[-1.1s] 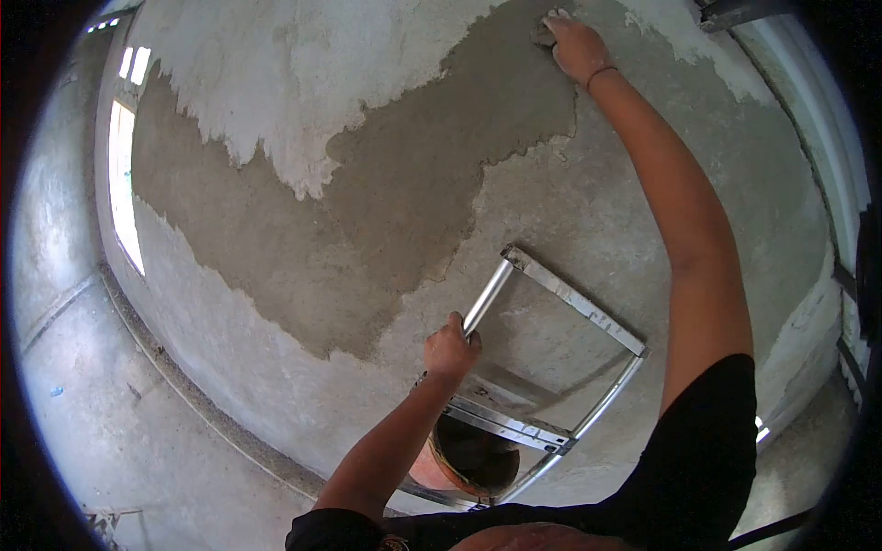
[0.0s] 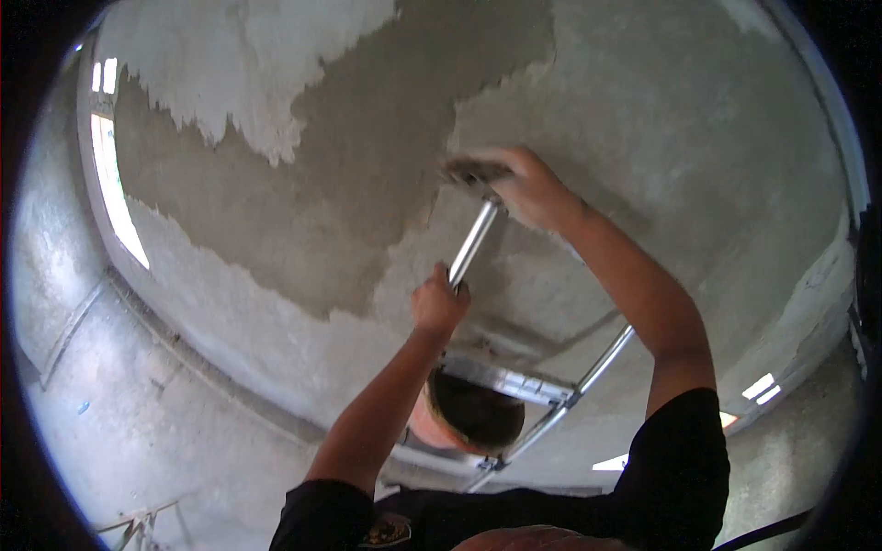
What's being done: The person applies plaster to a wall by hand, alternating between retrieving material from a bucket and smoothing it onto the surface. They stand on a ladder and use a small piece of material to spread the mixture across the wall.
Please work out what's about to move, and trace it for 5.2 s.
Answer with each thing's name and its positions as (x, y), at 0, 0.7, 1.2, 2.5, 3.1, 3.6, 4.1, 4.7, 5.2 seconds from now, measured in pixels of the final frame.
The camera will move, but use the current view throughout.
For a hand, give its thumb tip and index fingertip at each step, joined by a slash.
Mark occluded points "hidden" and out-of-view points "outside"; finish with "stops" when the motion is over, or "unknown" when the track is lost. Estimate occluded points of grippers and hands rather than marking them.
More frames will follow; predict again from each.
small plaster-covered spreading pad: (473, 174) (474, 418) hidden hidden (508, 402) (684, 99) outside stops
right hand: (483, 183)/(462, 157) (474, 423)/(475, 418) (443, 383)/(449, 373) (435, 386)/(425, 382) (519, 397)/(498, 384) (659, 111)/(675, 84) outside outside outside

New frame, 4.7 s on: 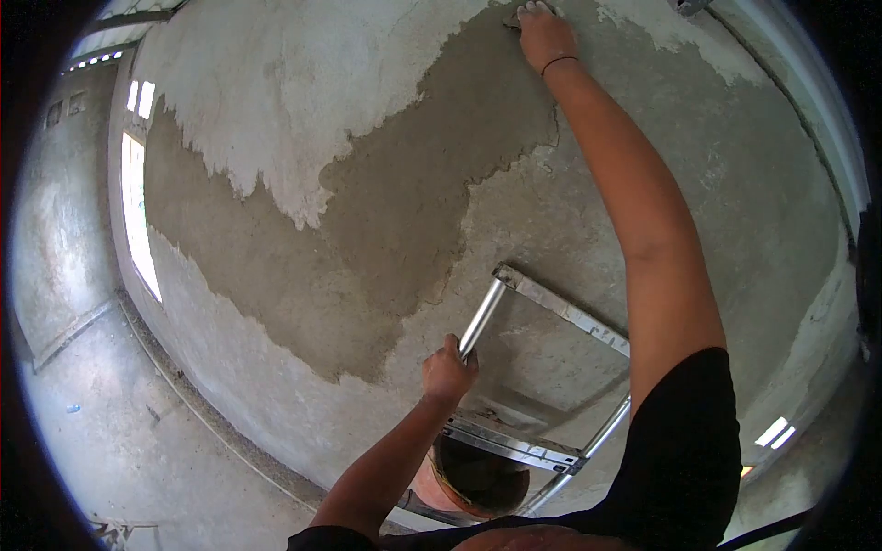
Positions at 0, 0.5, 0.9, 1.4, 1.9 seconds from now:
small plaster-covered spreading pad: (517, 21) (519, 25) (525, 19) (506, 19) (532, 7)
right hand: (526, 25)/(524, 18) (532, 30)/(524, 16) (530, 27)/(515, 9) (520, 25)/(515, 15) (537, 12)/(531, 2)

